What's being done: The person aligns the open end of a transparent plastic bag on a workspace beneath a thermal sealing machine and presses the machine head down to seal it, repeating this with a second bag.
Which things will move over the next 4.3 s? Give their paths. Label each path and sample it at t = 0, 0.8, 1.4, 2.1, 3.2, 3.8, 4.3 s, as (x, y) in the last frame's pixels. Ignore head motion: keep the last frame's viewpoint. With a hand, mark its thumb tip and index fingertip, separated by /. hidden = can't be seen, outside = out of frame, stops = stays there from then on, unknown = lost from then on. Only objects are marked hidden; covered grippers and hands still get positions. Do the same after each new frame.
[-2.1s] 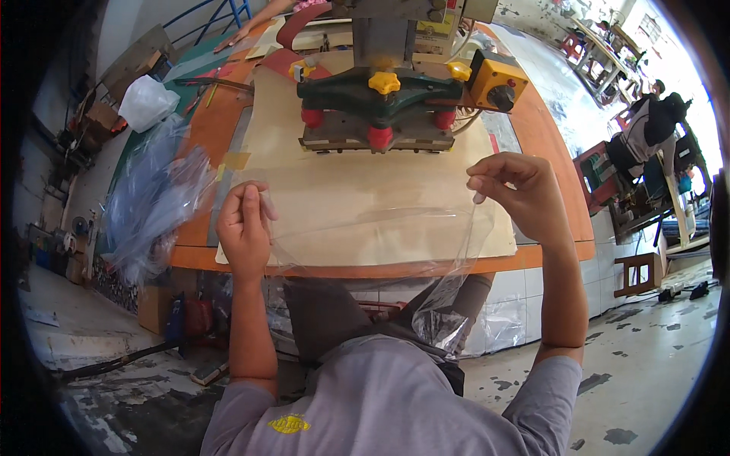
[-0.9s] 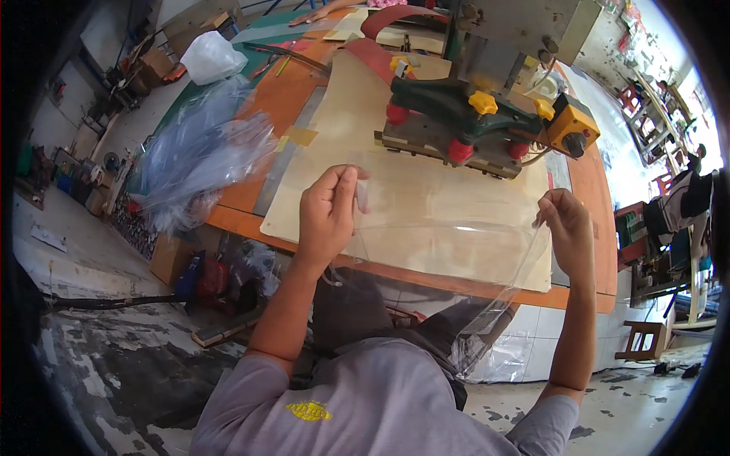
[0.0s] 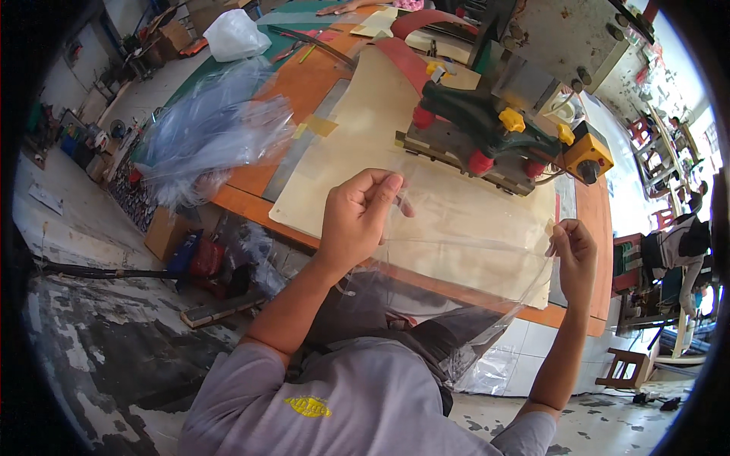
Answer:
transparent plastic bag: (447, 274) (432, 268) (439, 264) (434, 259) stops
left hand: (395, 176)/(403, 185) (398, 167)/(393, 178) (393, 178)/(390, 178) (391, 189)/(391, 178) (397, 194)/(387, 178) (385, 190)/(386, 182) (387, 182)/(390, 175)
right hand: (557, 223)/(554, 230) (518, 208)/(519, 212) (510, 216)/(512, 214) (517, 231)/(513, 218) (516, 230)/(512, 215) stops

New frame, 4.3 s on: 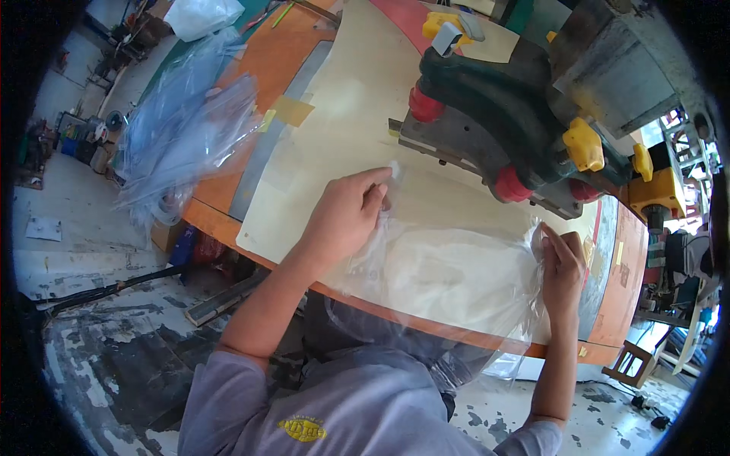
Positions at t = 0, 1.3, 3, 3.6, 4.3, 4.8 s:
transparent plastic bag: (439, 283) (447, 271) (457, 278) stops
left hand: (384, 185)/(388, 172) (387, 162)/(393, 154) (294, 248)/(288, 219) (288, 263)/(280, 226) stops
right hand: (550, 242)/(547, 223) (555, 227)/(553, 215) (585, 340)/(593, 321) (572, 354)/(590, 331) stops

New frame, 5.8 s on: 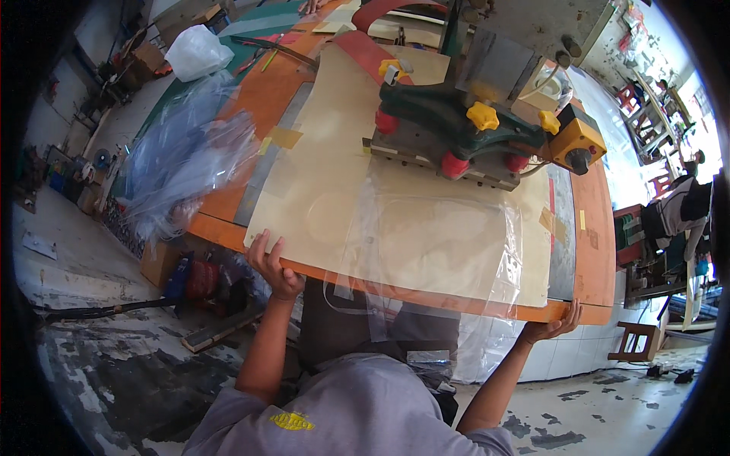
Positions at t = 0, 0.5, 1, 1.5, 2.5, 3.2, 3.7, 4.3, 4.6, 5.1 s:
transparent plastic bag: (433, 261) (433, 261) (430, 263) (429, 259) (437, 289) (434, 289) (412, 289) (392, 273) (401, 289) (299, 376)
left hand: (288, 266)/(279, 236) (272, 243)/(274, 214) (376, 197)/(380, 175) (371, 186)/(370, 166) (363, 218)/(375, 224) (358, 214)/(374, 229) (436, 359)/(428, 341) (389, 367)/(408, 359) (350, 354)/(380, 340) (91, 368)/(123, 393)
right hand: (560, 321)/(574, 297) (580, 301)/(584, 288) (516, 214)/(515, 200) (514, 211)/(513, 198) (572, 271)/(567, 255) (561, 271)/(550, 266) (543, 250)/(531, 249) (527, 262)/(527, 246) (492, 269)/(518, 251) (427, 434)/(435, 429)

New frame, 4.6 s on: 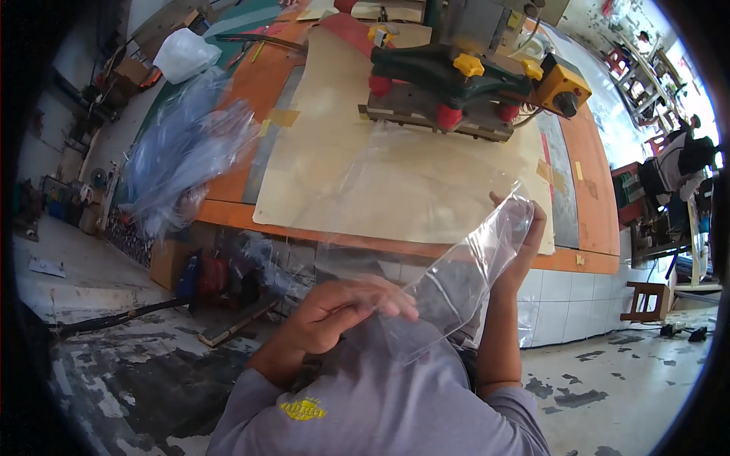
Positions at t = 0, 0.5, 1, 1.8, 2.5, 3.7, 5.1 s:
transparent plastic bag: (411, 245) (323, 339) (429, 287) (451, 298) (471, 303) (472, 288) (436, 278)
left hand: (369, 305)/(397, 286) (105, 350)/(140, 375) (364, 223)/(378, 258) (434, 272)/(432, 264) (496, 269)/(505, 244) (429, 277)/(430, 254) (375, 212)/(371, 172)
right hand: (495, 216)/(518, 197) (456, 382)/(463, 373) (536, 272)/(534, 268) (537, 266)/(533, 268) (515, 264)/(528, 237) (563, 219)/(556, 215) (573, 225)/(564, 227)

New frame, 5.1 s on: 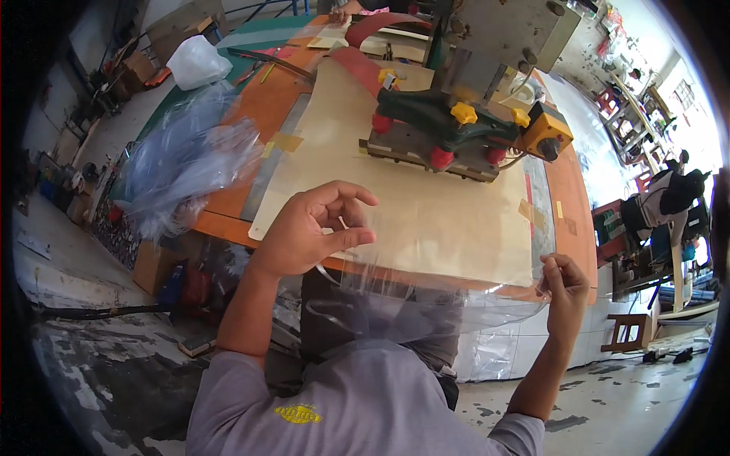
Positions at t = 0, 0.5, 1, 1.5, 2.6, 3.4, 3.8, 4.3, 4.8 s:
transparent plastic bag: (422, 302) (429, 305) (426, 315) (425, 320) (424, 322) (420, 318) (420, 316) (426, 316) (430, 311)
left hand: (372, 238)/(370, 202) (383, 225)/(377, 223) (414, 250)/(414, 244) (417, 248)/(421, 244) (402, 227)/(410, 231) (366, 215)/(373, 217) (360, 209)/(367, 212) (360, 212)/(367, 215) (349, 208)/(357, 210)
right hand: (550, 257)/(542, 260) (550, 259)/(540, 261) (488, 274)/(490, 246) (459, 269)/(458, 262) (472, 284)/(462, 242) (507, 284)/(499, 262) (507, 288)/(506, 284) (515, 296)/(519, 293) (516, 277)/(521, 281)

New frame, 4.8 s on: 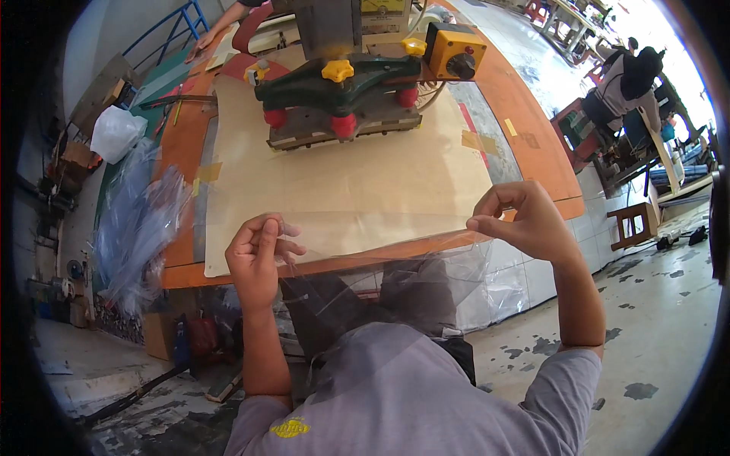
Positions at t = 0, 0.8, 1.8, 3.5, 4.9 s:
transparent plastic bag: (386, 291) (383, 286) (376, 279) (371, 253) (366, 228)
left hand: (268, 217)/(280, 214) (270, 217)/(281, 215) (274, 218)/(285, 215) (290, 176)/(286, 179) (285, 177)/(284, 169)
right hand: (471, 222)/(481, 223) (472, 205)/(484, 205) (472, 200)/(485, 198) (423, 155)/(424, 148) (428, 152)/(419, 142)

